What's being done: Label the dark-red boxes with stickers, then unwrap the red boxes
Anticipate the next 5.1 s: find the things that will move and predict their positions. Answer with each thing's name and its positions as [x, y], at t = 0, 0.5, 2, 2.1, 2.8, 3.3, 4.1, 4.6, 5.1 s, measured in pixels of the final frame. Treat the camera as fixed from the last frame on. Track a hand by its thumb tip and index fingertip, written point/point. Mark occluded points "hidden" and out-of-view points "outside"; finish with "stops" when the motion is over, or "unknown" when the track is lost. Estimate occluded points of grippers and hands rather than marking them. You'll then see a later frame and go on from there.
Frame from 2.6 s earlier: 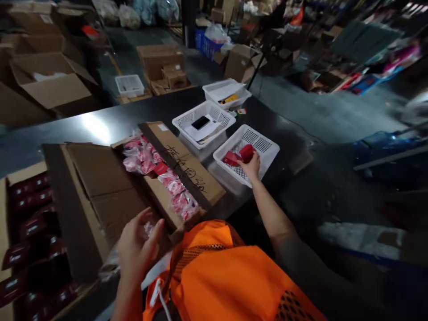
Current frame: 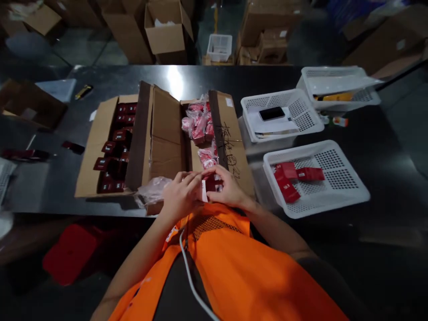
small red box: [210, 185] [210, 189] [197, 174] [189, 171] [127, 233] [159, 166] [307, 194] stops
clear plastic bag: [154, 191] [156, 198] [170, 129] [145, 136] hidden hidden hidden hidden hidden
small red box: hidden hidden hidden hidden hidden hidden [210, 154] [191, 159] [215, 182]
clear plastic bag: hidden hidden hidden hidden hidden hidden [209, 154] [189, 159] [205, 176]
left hand: [203, 196]/[203, 175] [205, 201]/[206, 180] [219, 173]/[223, 167] [211, 172]/[215, 166] [100, 243]/[86, 247] [139, 169]/[124, 165] [206, 213]/[210, 213] [180, 181]/[172, 163] [208, 176]/[214, 163]
right hand: [208, 192]/[203, 177] [222, 189]/[215, 175] [216, 178]/[209, 169] [209, 177]/[202, 169] [107, 113]/[112, 103] unknown

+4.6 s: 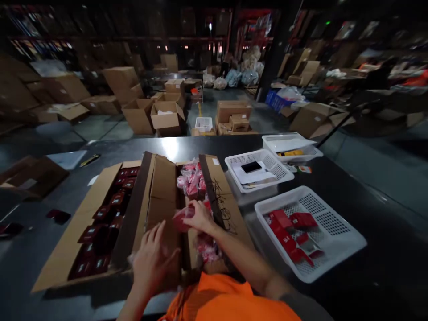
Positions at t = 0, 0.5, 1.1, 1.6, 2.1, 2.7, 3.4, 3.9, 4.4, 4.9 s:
small red box: [184, 218] [209, 241] [192, 242] [206, 269] [195, 254] [198, 253] [207, 248] [207, 244] [210, 273] [213, 275]
clear plastic bag: [183, 218] [199, 236] [186, 242] [198, 275] [186, 264] [185, 265] [177, 290] [177, 282] [171, 277] [169, 292]
left hand: [174, 245]/[166, 225] [202, 235]/[206, 221] [175, 247]/[170, 250] [195, 251]/[188, 243] [177, 254]/[170, 260] [163, 254]/[151, 277] [191, 261]/[188, 227] [204, 263]/[203, 232] [212, 296]/[216, 262] [210, 294]/[207, 263]
right hand: [184, 223]/[188, 207] [210, 224]/[201, 231] [203, 234]/[186, 229] [199, 233]/[202, 247] [198, 277]/[196, 241] [204, 246]/[199, 240] [220, 259]/[209, 248] [211, 249]/[203, 229] [213, 276]/[201, 255] [225, 270]/[209, 259]

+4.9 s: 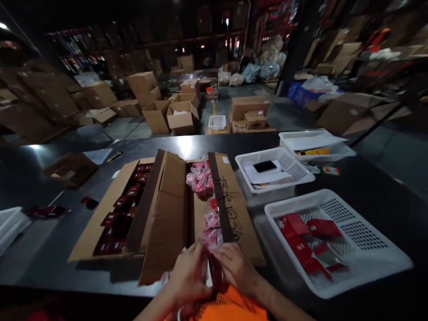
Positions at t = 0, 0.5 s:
left hand: [209, 288]/[208, 258] [209, 285]/[211, 245]
right hand: [227, 268]/[211, 254] [218, 247]/[214, 240]

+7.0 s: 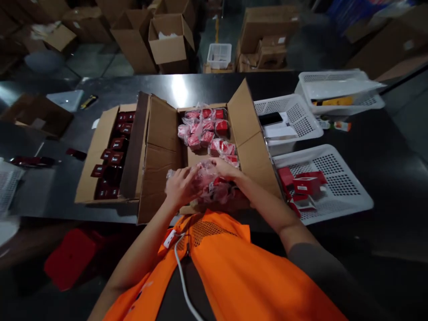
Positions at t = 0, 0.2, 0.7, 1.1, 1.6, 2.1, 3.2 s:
small red box: [205, 176] [198, 180] [189, 180] [192, 186] [194, 189] [195, 200] [244, 194]
clear plastic bag: [200, 177] [195, 178] [176, 187] [177, 188] [175, 194] [180, 205] [231, 201]
cardboard carton with handwriting: [204, 153] [204, 154] [190, 151] stops
left hand: [200, 188]/[196, 167] [196, 193]/[189, 172] [183, 194]/[170, 178] [190, 209]/[174, 178] [181, 200]/[187, 180] [185, 210]/[187, 187] [239, 198]/[245, 181]
right hand: [201, 174]/[199, 166] [197, 184]/[196, 163] [179, 199]/[185, 168] [187, 191]/[197, 174] [196, 176]/[190, 186] [196, 206]/[194, 184] [267, 204]/[265, 211]

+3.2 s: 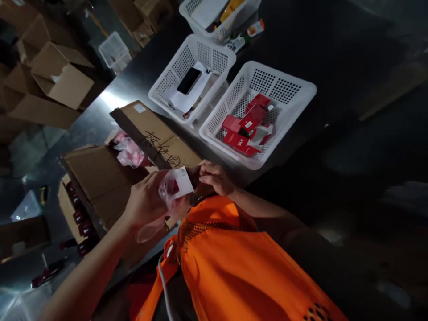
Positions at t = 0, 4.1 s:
small red box: [177, 185] [237, 130]
clear plastic bag: [164, 203] [246, 135]
left hand: [171, 194]/[170, 174] [200, 142]/[201, 140]
right hand: [197, 179]/[206, 184] [175, 197]/[182, 176]

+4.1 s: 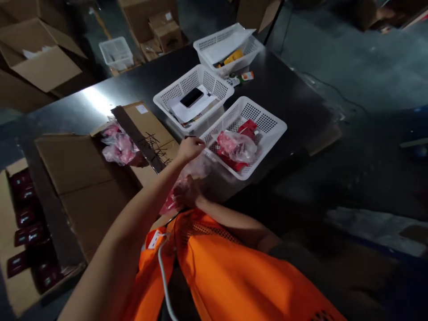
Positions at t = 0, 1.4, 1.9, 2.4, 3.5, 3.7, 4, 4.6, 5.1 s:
small red box: [175, 196] [152, 226] [145, 222] [155, 208] [163, 218] [168, 214] [172, 211] [170, 217] [161, 223]
clear plastic bag: [191, 176] [148, 229] [124, 242] [99, 255] [106, 248] [109, 244] [114, 241] [110, 258] [102, 259]
left hand: [203, 148]/[203, 146] [141, 250]/[143, 215] unknown
right hand: [169, 197]/[177, 178] [172, 198]/[163, 197] [146, 243]/[142, 201] [162, 214]/[158, 186] [164, 232]/[152, 209] [170, 217]/[162, 206] [171, 217]/[162, 207] [181, 200]/[167, 194] [162, 205]/[156, 201]

